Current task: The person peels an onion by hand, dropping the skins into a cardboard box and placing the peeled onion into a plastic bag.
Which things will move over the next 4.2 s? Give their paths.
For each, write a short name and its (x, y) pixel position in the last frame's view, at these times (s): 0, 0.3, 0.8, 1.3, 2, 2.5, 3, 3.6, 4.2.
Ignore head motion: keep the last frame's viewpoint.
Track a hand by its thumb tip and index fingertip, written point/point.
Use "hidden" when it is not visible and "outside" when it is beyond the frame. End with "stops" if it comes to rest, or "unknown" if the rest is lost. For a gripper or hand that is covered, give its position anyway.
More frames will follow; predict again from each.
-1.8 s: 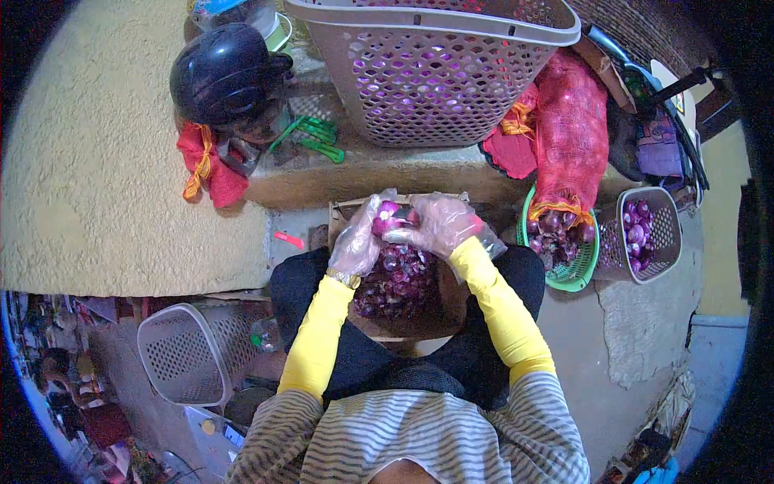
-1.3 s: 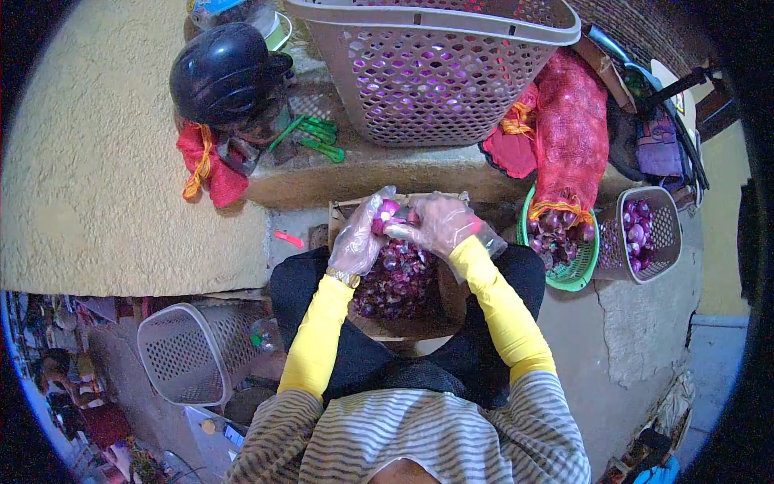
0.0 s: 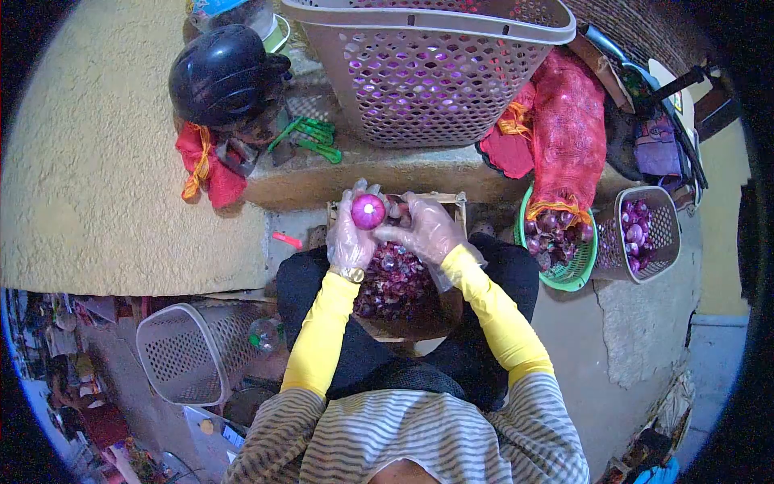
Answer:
red onion: (368, 212) (358, 209) (352, 212) (366, 211) (377, 213) (375, 213) stops
left hand: (345, 192)/(363, 184) (339, 193)/(356, 184) (330, 196)/(347, 186) (340, 193)/(358, 183) (355, 193)/(372, 184) stops

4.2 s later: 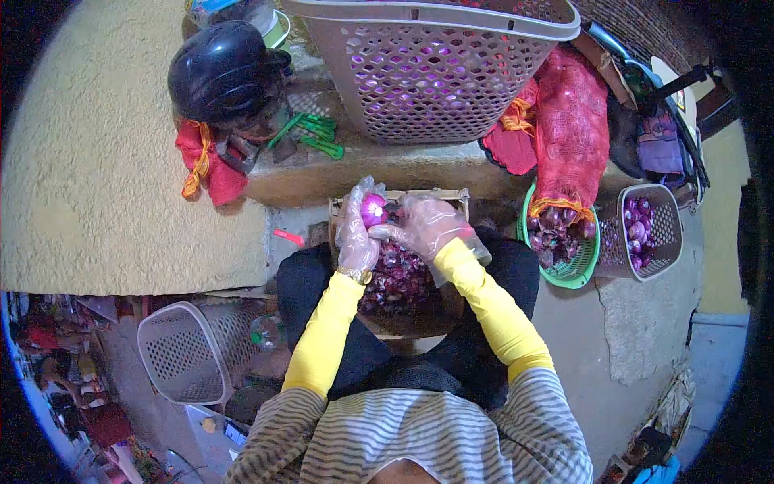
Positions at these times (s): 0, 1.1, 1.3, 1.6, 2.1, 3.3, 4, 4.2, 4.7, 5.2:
small knife with red handle: (400, 213) (397, 210) (393, 212) (391, 217) (417, 200) (415, 217) (408, 219) (412, 229) (411, 217) (407, 216)
left hand: (355, 189)/(368, 180) (355, 188)/(357, 177) (352, 191)/(352, 181) (349, 193)/(347, 183) (340, 185)/(360, 184) (374, 187)/(394, 198) (368, 183)/(393, 203) (353, 180)/(383, 195) (368, 185)/(393, 191) (360, 180)/(392, 189)
right hand: (373, 234)/(406, 215) (374, 229)/(405, 225) (369, 226)/(402, 233) (367, 226)/(388, 238) (399, 202)/(409, 203) (393, 237)/(412, 215) (387, 237)/(395, 214) (396, 246)/(402, 227) (385, 237)/(411, 226) (386, 223)/(400, 229)

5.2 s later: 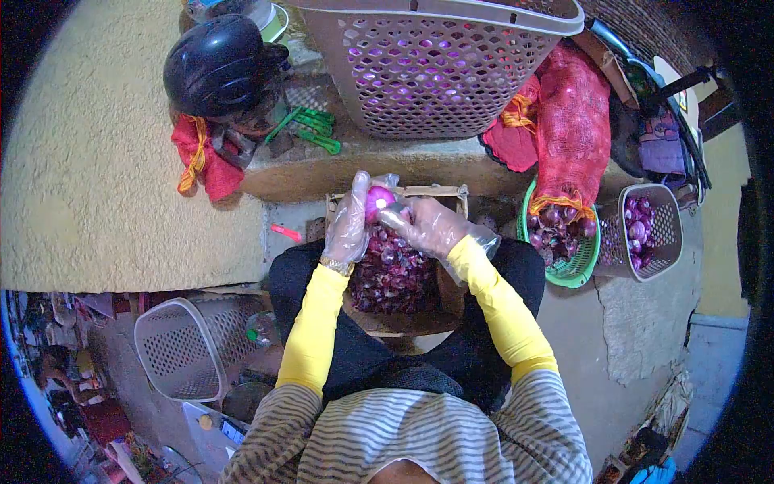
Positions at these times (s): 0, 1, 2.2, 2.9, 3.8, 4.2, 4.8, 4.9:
small knife with red handle: (405, 212) (404, 212) (408, 206) (409, 205) (408, 206) (408, 207) (402, 226) (402, 233)
left hand: (356, 174)/(389, 184) (356, 175)/(388, 184) (359, 179)/(384, 174) (360, 177)/(381, 170) (363, 179)/(383, 171) (365, 179)/(382, 170) (355, 178)/(376, 173) (352, 178)/(373, 173)
right hand: (383, 219)/(397, 225) (381, 221)/(399, 223) (377, 221)/(396, 206) (384, 214)/(402, 206) (381, 214)/(400, 213) (385, 211)/(399, 209) (381, 237)/(407, 232) (382, 248)/(409, 237)

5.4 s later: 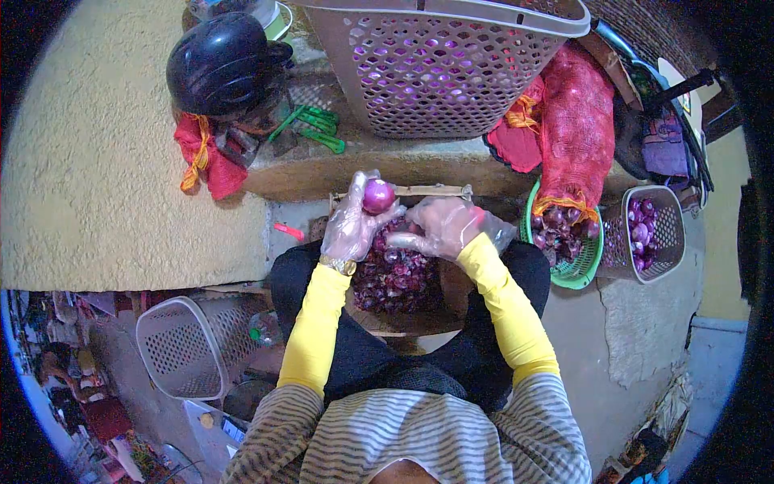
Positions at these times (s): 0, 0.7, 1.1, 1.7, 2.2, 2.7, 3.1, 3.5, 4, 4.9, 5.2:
small knife with red handle: (415, 226) (418, 205) (417, 206) (416, 208) (415, 209) (413, 216) (415, 226) (415, 208) (415, 206) (415, 217) (415, 222)
left hand: (354, 178)/(377, 178) (365, 177)/(401, 179) (363, 176)/(400, 178) (361, 174)/(399, 180) (362, 176)/(398, 180) (360, 175)/(397, 179) (355, 175)/(394, 178) (359, 175)/(397, 181) stops
right hand: (392, 246)/(417, 227) (389, 230)/(415, 210) (387, 224)/(415, 215) (389, 225)/(405, 211) (390, 218)/(417, 220) (391, 221)/(419, 228) (391, 242)/(415, 224) (389, 231)/(417, 203) (390, 231)/(413, 204) (390, 223)/(416, 221) (394, 245)/(418, 222)

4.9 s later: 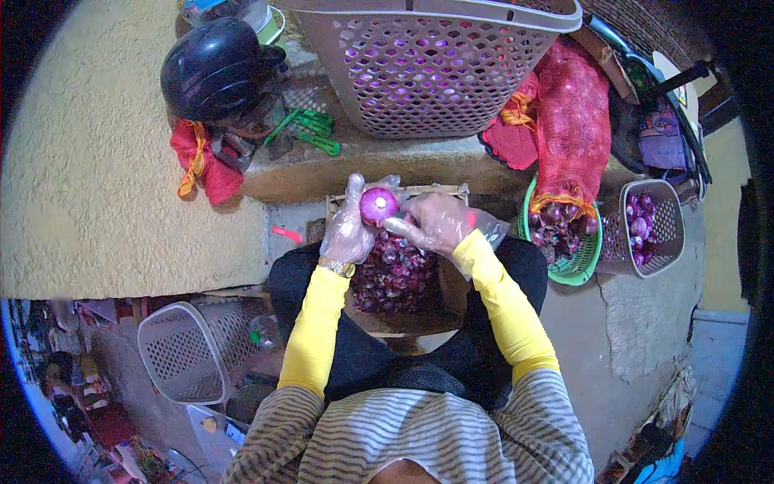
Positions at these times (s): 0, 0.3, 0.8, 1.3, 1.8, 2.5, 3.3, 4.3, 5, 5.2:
small knife with red handle: (410, 218) (411, 222) (412, 211) (407, 226) (404, 231) (415, 202) (415, 209) stops
left hand: (352, 175)/(396, 181) (352, 175)/(394, 182) (360, 178)/(396, 182) (365, 181)/(386, 177) (343, 179)/(368, 175) (364, 182)/(395, 181) (373, 183)/(404, 184) (377, 187)/(394, 197) stops
right hand: (385, 225)/(412, 221) (389, 246)/(414, 223) (384, 219)/(393, 193) (382, 241)/(392, 226) (377, 246)/(404, 233) (388, 232)/(422, 205) (388, 224)/(418, 216) (386, 236)/(414, 211) (385, 233)/(403, 207) (385, 234)/(400, 207)

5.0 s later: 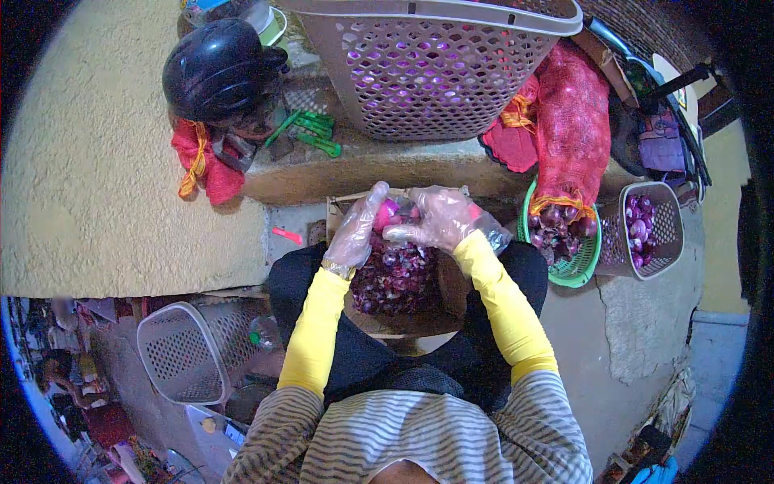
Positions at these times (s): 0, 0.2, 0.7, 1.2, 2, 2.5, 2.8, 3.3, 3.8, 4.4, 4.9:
small knife with red handle: (414, 212) (413, 213) (410, 226) (410, 226) (412, 210) (411, 219) (407, 232) (413, 209) (412, 209) (411, 224) (412, 209)
left hand: (377, 187)/(397, 201) (377, 188)/(394, 199) (366, 182)/(390, 197) (370, 189)/(384, 183) (371, 183)/(401, 187) (366, 184)/(395, 186) (352, 182)/(379, 184) (364, 180)/(396, 186) stops
right hand: (386, 234)/(404, 208) (386, 235)/(401, 208) (386, 238)/(409, 224) (386, 250)/(415, 226) (385, 224)/(409, 211) (385, 231)/(413, 224) (383, 251)/(413, 237) (386, 235)/(403, 203) (385, 227)/(399, 201) (384, 237)/(416, 229) (383, 225)/(397, 200)

